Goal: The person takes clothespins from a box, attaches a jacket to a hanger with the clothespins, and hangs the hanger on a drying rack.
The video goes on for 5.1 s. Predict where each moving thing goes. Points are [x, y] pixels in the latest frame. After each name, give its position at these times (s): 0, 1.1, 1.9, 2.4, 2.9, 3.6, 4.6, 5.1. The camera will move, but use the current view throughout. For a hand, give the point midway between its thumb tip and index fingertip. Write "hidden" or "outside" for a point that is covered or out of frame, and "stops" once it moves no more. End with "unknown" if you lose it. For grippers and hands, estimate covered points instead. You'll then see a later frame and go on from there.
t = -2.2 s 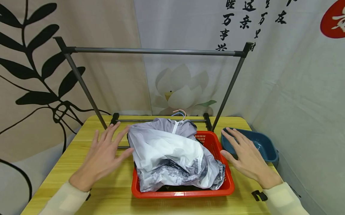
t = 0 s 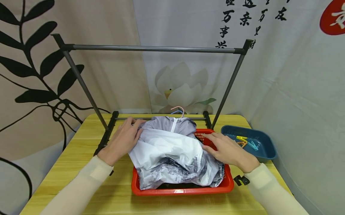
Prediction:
gray and white jacket on a pink hanger: [174, 151] [173, 148] [174, 148] [174, 146] [177, 143] stops
left hand: [141, 125] [132, 123] [135, 122] [138, 121] [139, 123] [143, 126] [143, 122] [140, 127]
right hand: [200, 143] [199, 143] [201, 145] [203, 131] [209, 126] [214, 127] [214, 124] [219, 124]

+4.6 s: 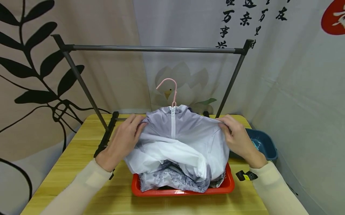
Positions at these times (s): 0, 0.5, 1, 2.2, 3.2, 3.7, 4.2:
left hand: [143, 122] [139, 127] [135, 133] [133, 130] [130, 132] stops
right hand: [214, 124] [219, 124] [216, 126] [226, 124] [229, 140] [229, 144] [228, 146]

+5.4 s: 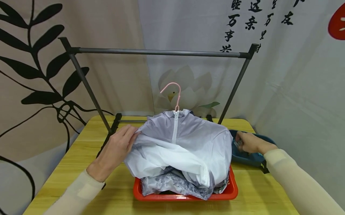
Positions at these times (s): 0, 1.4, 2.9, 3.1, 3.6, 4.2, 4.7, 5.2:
gray clothespin: [238, 143] [246, 125] [197, 121] [191, 120] [178, 119] [164, 120] [161, 122] [157, 125]
left hand: [135, 134] [137, 133] [141, 133] [141, 134] [142, 134] stops
right hand: [234, 145] [241, 123] [191, 122] [184, 121] [172, 119] [158, 121] [156, 123] [154, 124]

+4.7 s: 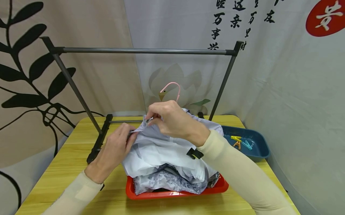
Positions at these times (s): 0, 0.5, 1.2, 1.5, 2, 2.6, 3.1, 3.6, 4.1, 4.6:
gray clothespin: [148, 121] [145, 123] [144, 122] [144, 121] [144, 122] [134, 124] stops
left hand: [133, 133] [134, 132] [134, 132] [135, 132] [135, 133] [134, 133] [133, 133] [129, 133] [127, 134] [126, 134]
right hand: [145, 121] [144, 123] [140, 123] [138, 122] [136, 121] [144, 122] [154, 122] [167, 121] [184, 120] [197, 119]

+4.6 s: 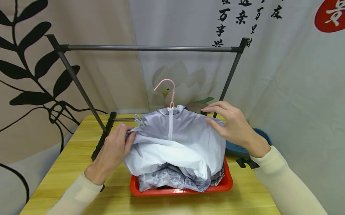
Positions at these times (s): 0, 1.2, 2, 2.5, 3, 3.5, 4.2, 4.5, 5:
right hand: [201, 117] [228, 120] [230, 130] [231, 133] [233, 135] [232, 136] [235, 139] [236, 140] [238, 142]

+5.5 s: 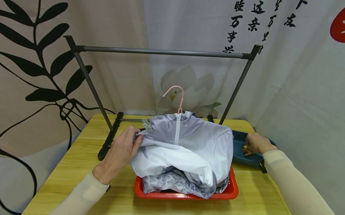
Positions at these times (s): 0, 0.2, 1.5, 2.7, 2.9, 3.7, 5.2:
yellow clothespin: [246, 147] [246, 147] [250, 139] [252, 131] [252, 129] [249, 125] [237, 119]
right hand: [245, 148] [245, 148] [246, 140] [245, 131] [245, 130] [243, 126] [234, 120]

